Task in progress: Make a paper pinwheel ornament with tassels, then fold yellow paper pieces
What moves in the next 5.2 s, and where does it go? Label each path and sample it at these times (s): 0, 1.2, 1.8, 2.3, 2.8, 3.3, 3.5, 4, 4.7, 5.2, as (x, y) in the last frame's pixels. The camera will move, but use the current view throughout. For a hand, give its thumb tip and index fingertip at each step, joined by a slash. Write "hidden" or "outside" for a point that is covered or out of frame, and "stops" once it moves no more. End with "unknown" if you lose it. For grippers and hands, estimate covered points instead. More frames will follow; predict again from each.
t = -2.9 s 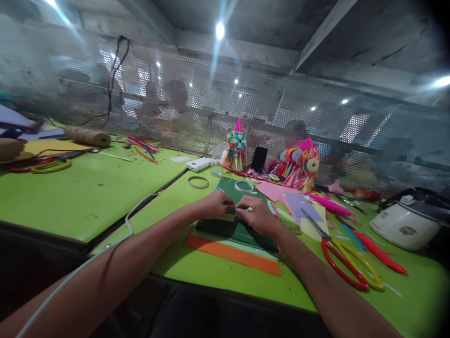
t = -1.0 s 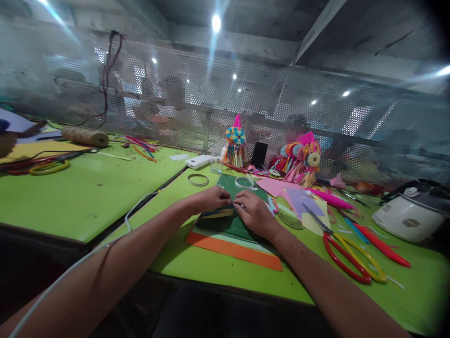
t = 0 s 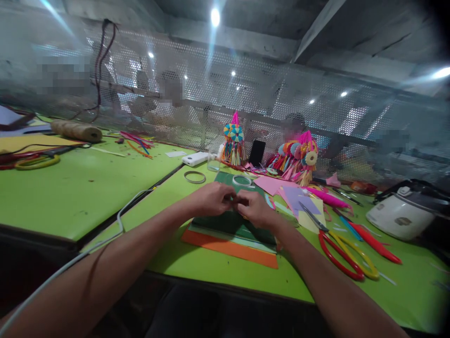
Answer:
left hand: (228, 202)/(235, 202) (232, 203)/(228, 207) stops

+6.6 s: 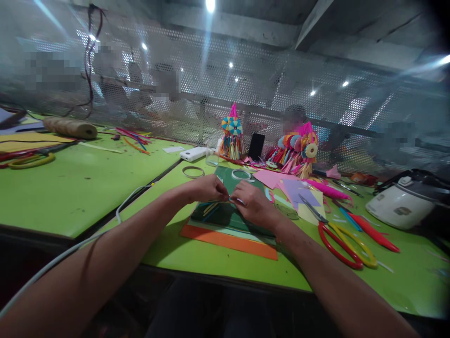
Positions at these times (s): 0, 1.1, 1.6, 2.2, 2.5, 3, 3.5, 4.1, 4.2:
bunch of thin colored paper strips: (214, 204) (222, 197) (221, 197) (220, 201) (219, 202) (219, 202) (225, 186) (225, 182) (226, 182)
multicolored paper pinwheel disc: (247, 212) (247, 212) (247, 212) (247, 212) (247, 212) (247, 212) (246, 204) (249, 203) (251, 203)
left hand: (226, 200)/(227, 202) (225, 202)/(225, 207) (231, 200)/(221, 205) (234, 199)/(224, 204) (233, 201)/(228, 206) (232, 199)/(230, 203) (228, 193)/(230, 197) stops
right hand: (233, 200)/(233, 204) (237, 202)/(235, 206) (233, 202)/(233, 206) (234, 197)/(237, 205) (234, 198)/(237, 203) (235, 198)/(236, 202) (242, 191)/(242, 197) (242, 185)/(238, 190) (239, 185)/(237, 191)

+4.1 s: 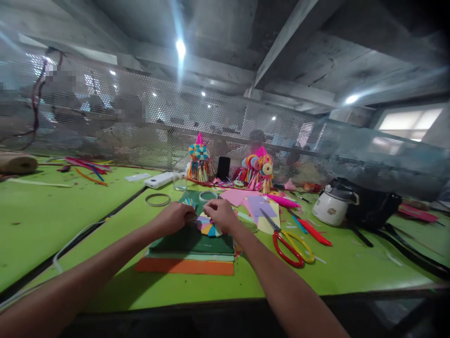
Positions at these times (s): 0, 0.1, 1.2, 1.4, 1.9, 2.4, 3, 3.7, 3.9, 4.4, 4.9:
bunch of thin colored paper strips: (190, 208) (191, 208) (190, 217) (189, 216) (190, 215) (191, 215) (192, 218) (193, 218) (193, 219) (191, 220) (194, 220)
light blue paper strip: hidden hidden (224, 210) (220, 210) (208, 211) (208, 220) (204, 220) (204, 218) (204, 218) (198, 205) (200, 202)
large scissors with red and yellow handles: (277, 229) (277, 229) (277, 229) (277, 229) (277, 229) (277, 229) (277, 229) (278, 231) (278, 231) (252, 239) (236, 237)
left hand: (193, 215)/(194, 219) (194, 215)/(194, 220) (197, 228)/(195, 234) (199, 225)/(200, 228) (203, 225)/(205, 228) (203, 225)/(204, 229) (203, 231)/(204, 234) (203, 223)/(201, 227) (202, 222)/(202, 226) (200, 214)/(200, 220) (203, 213)/(203, 222)
right hand: (205, 209)/(203, 214) (203, 210)/(201, 216) (228, 211)/(234, 214) (224, 208)/(229, 212) (215, 211)/(219, 214) (214, 222)/(217, 224) (215, 215)/(218, 219) (296, 253)/(283, 233) (290, 249)/(282, 230) (255, 256)/(254, 239) (230, 251)/(236, 242)

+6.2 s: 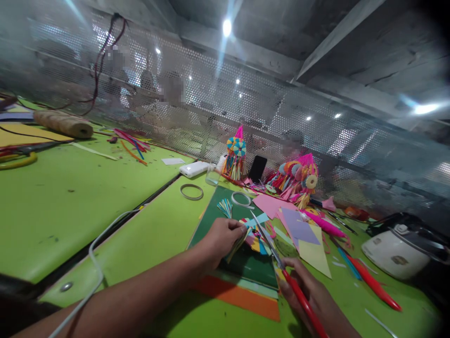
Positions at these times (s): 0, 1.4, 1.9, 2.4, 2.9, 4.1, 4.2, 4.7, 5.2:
bunch of thin colored paper strips: (238, 233) (240, 222) (242, 223) (243, 224) (243, 223) (246, 225) stops
light blue paper strip: (257, 221) (257, 238) (260, 244) stops
large scissors with red and yellow handles: (281, 263) (324, 280) (319, 283) (320, 285) (321, 287) (315, 289) (315, 289) (312, 286) (307, 282)
left hand: (250, 230)/(248, 238) (258, 244)/(258, 251) (259, 251)/(261, 256) (261, 252)/(264, 257) (261, 251)/(264, 257) (262, 240)/(263, 246) (263, 241)/(266, 247) (262, 240)/(263, 248) (263, 243)/(262, 250)
right hand: (277, 280)/(278, 271) (327, 312)/(318, 275) (321, 317)/(309, 281) (324, 320)/(311, 283) (326, 323)/(312, 285) (313, 321)/(303, 288) (312, 318)/(302, 286) (307, 317)/(299, 284) (305, 313)/(295, 279)

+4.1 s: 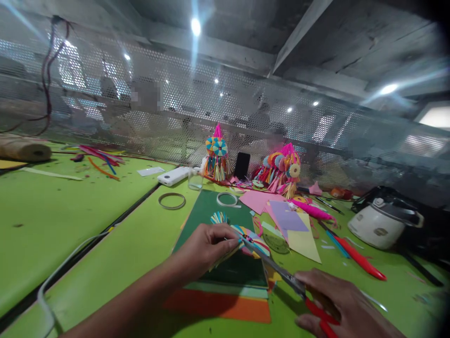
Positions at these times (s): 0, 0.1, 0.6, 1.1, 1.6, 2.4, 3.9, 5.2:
bunch of thin colored paper strips: (225, 230) (225, 229) (224, 228) (225, 229) (226, 231) (225, 230) (222, 245) (215, 247)
light blue paper strip: (240, 241) (243, 242) (241, 241) (241, 244) (242, 247) (242, 245) (236, 242) (228, 260)
large scissors with red and yellow handles: (298, 285) (297, 285) (294, 283) (290, 279) (289, 280) (292, 284) (307, 262) (307, 262)
left hand: (241, 243)/(245, 248) (242, 244)/(247, 249) (241, 243)/(245, 251) (241, 246)/(244, 254) (243, 250)/(244, 256) (242, 246)/(243, 256) (234, 243)/(235, 250) (229, 245)/(226, 250)
right hand: (302, 317)/(290, 284) (301, 314)/(290, 282) (295, 314)/(287, 280) (294, 310)/(282, 276) (294, 312)/(282, 277) (294, 316)/(283, 281) (252, 255)/(240, 248) (225, 261)/(226, 228)

